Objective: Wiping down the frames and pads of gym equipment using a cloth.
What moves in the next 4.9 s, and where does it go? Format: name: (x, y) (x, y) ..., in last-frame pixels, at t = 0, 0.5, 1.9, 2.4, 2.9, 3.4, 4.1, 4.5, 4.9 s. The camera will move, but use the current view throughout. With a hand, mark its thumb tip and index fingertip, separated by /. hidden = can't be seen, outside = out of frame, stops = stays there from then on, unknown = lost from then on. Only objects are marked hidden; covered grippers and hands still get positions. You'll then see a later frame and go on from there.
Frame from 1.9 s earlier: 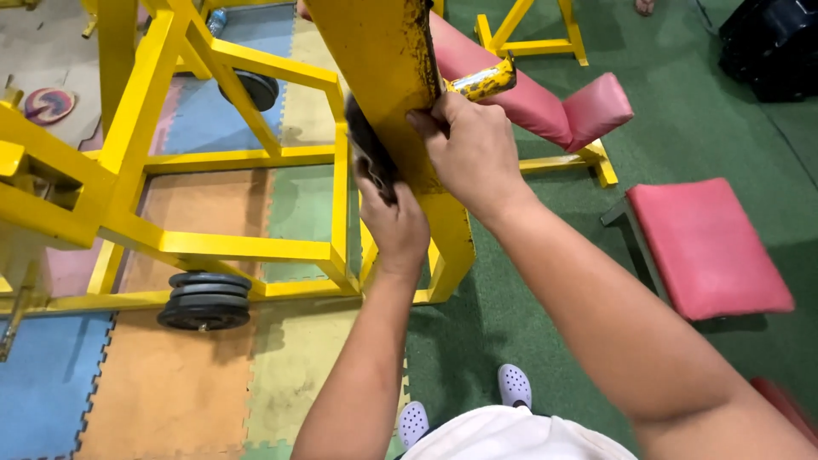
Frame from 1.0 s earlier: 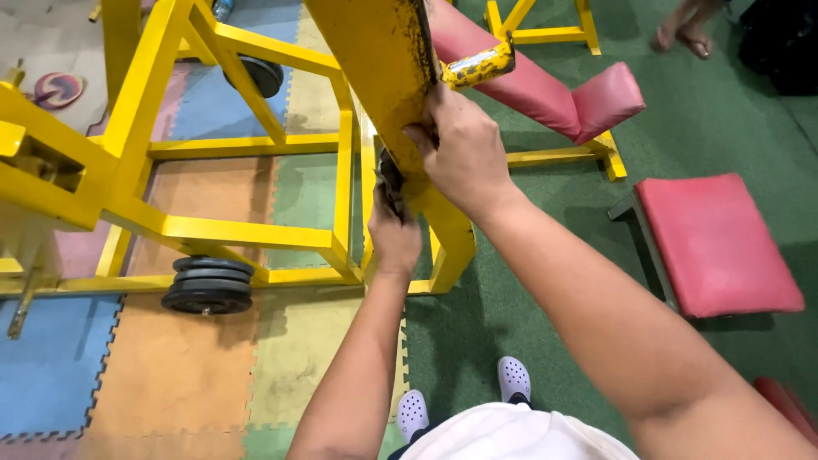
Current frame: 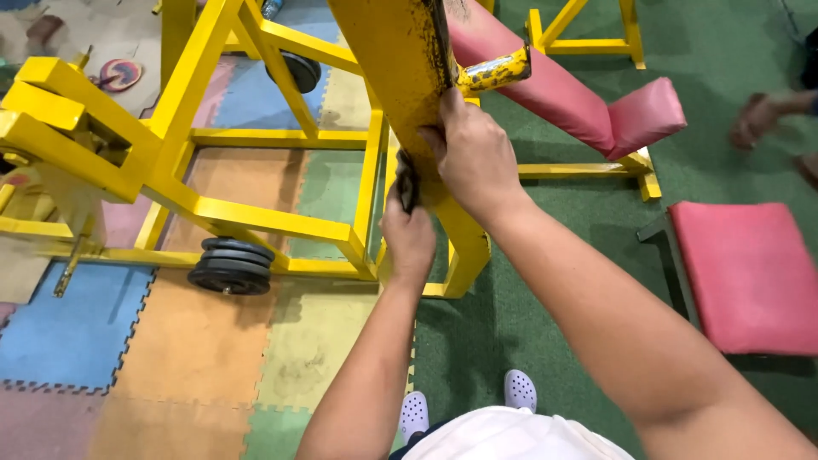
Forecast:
dark gray cleaning cloth: (406, 181) (400, 194) (422, 193) (420, 159) (399, 112) (403, 139) (384, 114) (381, 100) (401, 143)
left hand: (414, 201)/(411, 176) (411, 217)/(406, 199) (470, 217)/(456, 184) (478, 210)/(448, 165) (449, 167)/(430, 112) (434, 179)/(431, 139) (435, 157)/(410, 116) (435, 137)/(411, 92) (437, 182)/(418, 145)
right hand: (420, 134)/(447, 116) (421, 132)/(447, 106) (438, 145)/(435, 129) (447, 167)/(450, 137) (471, 128)/(459, 92) (450, 160)/(436, 132) (438, 152)/(428, 117) (438, 130)/(429, 88) (451, 163)/(433, 143)

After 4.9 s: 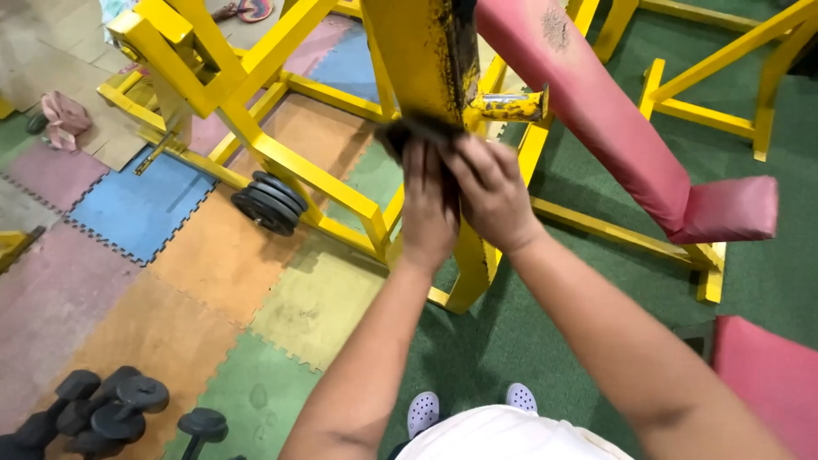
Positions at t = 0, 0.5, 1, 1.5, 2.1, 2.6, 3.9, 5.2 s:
dark gray cleaning cloth: (419, 135) (412, 105) (461, 174) (491, 69) (500, 110) (476, 97) (480, 92) (620, 65)
left hand: (445, 185)/(439, 144) (450, 171)/(451, 120) (474, 217)/(478, 175) (498, 135)/(498, 84) (462, 160)/(475, 138) (464, 158)/(464, 111) (453, 154)/(462, 133) (472, 136)/(485, 105)
right hand: (455, 169)/(442, 144) (457, 146)/(451, 117) (499, 197)/(486, 174) (497, 113)/(509, 63) (482, 106)/(512, 99) (488, 111)/(508, 98) (470, 97)/(503, 85) (636, 52)/(613, 30)

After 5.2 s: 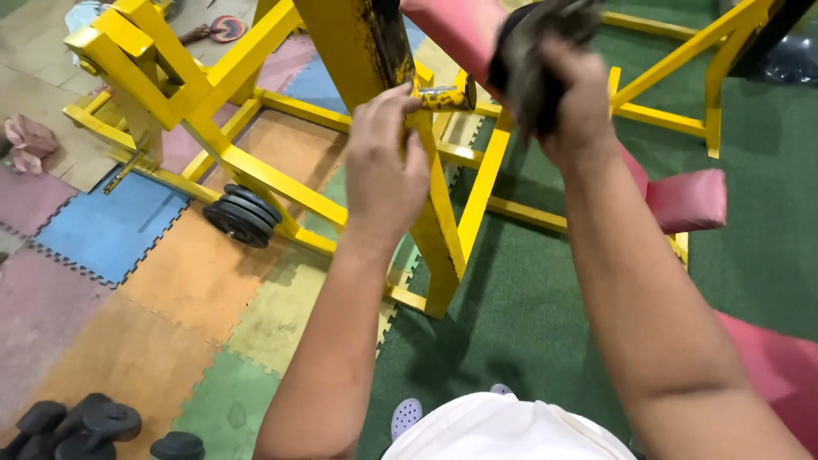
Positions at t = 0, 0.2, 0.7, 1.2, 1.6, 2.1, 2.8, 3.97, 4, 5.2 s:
dark gray cleaning cloth: (537, 61) (462, 94) (481, 89) (460, 90) (468, 101) (439, 76) (446, 60) (461, 101) (462, 101) (432, 188)
left hand: (409, 129)/(418, 100) (426, 130)/(437, 55) (428, 133)/(438, 49) (439, 127)/(437, 58) (440, 129)/(437, 57) (445, 116)/(436, 61) (429, 129)/(429, 60) (432, 132)/(434, 56) (433, 132)/(433, 57) (407, 205)/(406, 176)
right hand: (547, 48)/(529, 31) (452, 107)/(459, 52) (483, 48)/(475, 41) (473, 60)/(456, 53) (475, 87)/(469, 71) (450, 79)/(489, 27) (444, 77)/(472, 38) (449, 61)/(451, 79) (451, 62)/(447, 74) (420, 199)/(435, 161)

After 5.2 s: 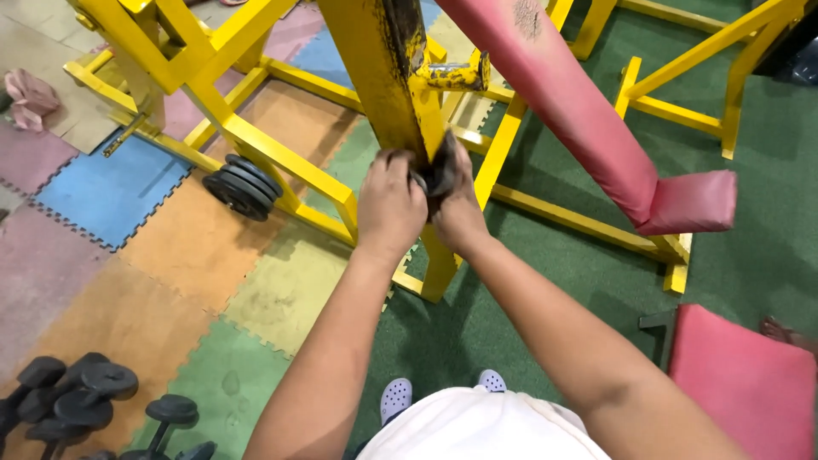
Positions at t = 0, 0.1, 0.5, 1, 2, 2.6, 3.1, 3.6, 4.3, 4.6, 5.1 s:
dark gray cleaning cloth: (438, 172) (444, 189) (423, 136) (436, 207) (434, 185) (428, 182) (433, 199) (452, 227) (439, 209) (457, 235) (452, 251)
left hand: (412, 188)/(413, 158) (418, 192)/(422, 168) (406, 176)/(406, 137) (403, 203)/(412, 171) (409, 243)/(408, 192) (408, 242)/(408, 186) (409, 245)/(413, 201) (409, 267)/(423, 218) (406, 252)/(412, 205) (417, 260)/(431, 214) (424, 285)/(441, 230)
right hand: (425, 183)/(443, 144) (431, 190)/(460, 155) (432, 158)/(447, 91) (437, 213)/(450, 194) (433, 203)/(445, 166) (425, 216)/(447, 155) (408, 208)/(455, 173) (435, 245)/(460, 223) (418, 220)/(455, 183) (442, 246)/(456, 228) (462, 291)/(448, 250)

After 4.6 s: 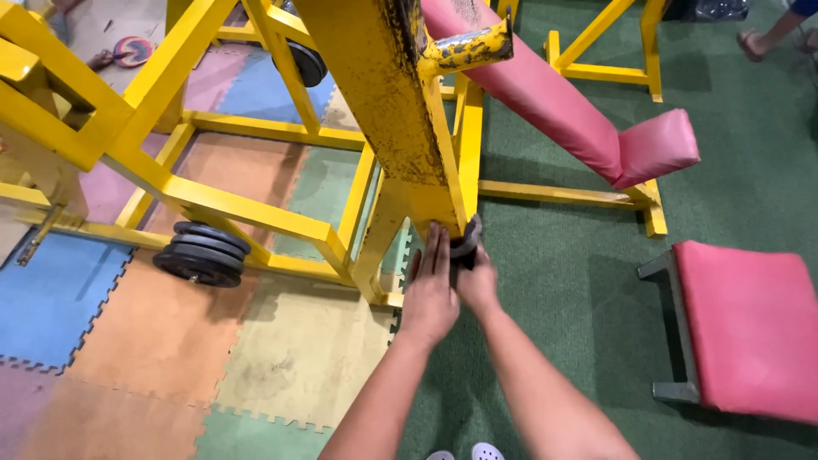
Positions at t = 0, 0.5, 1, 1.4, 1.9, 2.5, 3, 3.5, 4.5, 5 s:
dark gray cleaning cloth: (465, 243) (485, 264) (618, 331) (778, 374) outside outside outside outside outside outside
left hand: (441, 284)/(443, 229) (468, 312)/(471, 244) (526, 363)/(538, 279) (646, 383)/(667, 288) outside outside outside outside outside outside
right hand: (453, 259)/(461, 236) (510, 304)/(482, 264) (639, 383)/(593, 315) (793, 442)/(762, 350) outside outside outside outside outside outside

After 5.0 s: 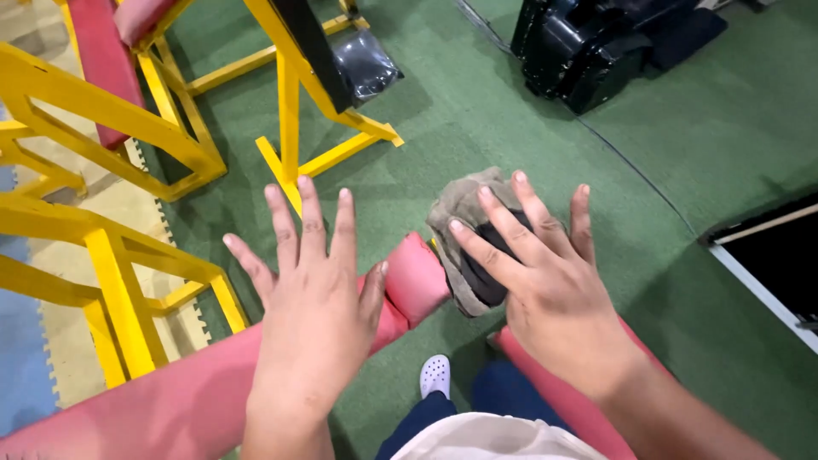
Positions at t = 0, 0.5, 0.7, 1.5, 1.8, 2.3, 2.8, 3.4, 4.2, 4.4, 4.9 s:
dark gray cleaning cloth: (479, 239) (426, 155) (410, 119) outside outside outside outside outside outside outside outside
left hand: (384, 271)/(341, 199) (364, 198)/(324, 133) (363, 165)/(321, 104) outside outside outside outside outside outside outside outside
right hand: (511, 276)/(460, 226) (450, 189)/(406, 144) (437, 141)/(393, 110) outside outside outside outside outside outside outside outside

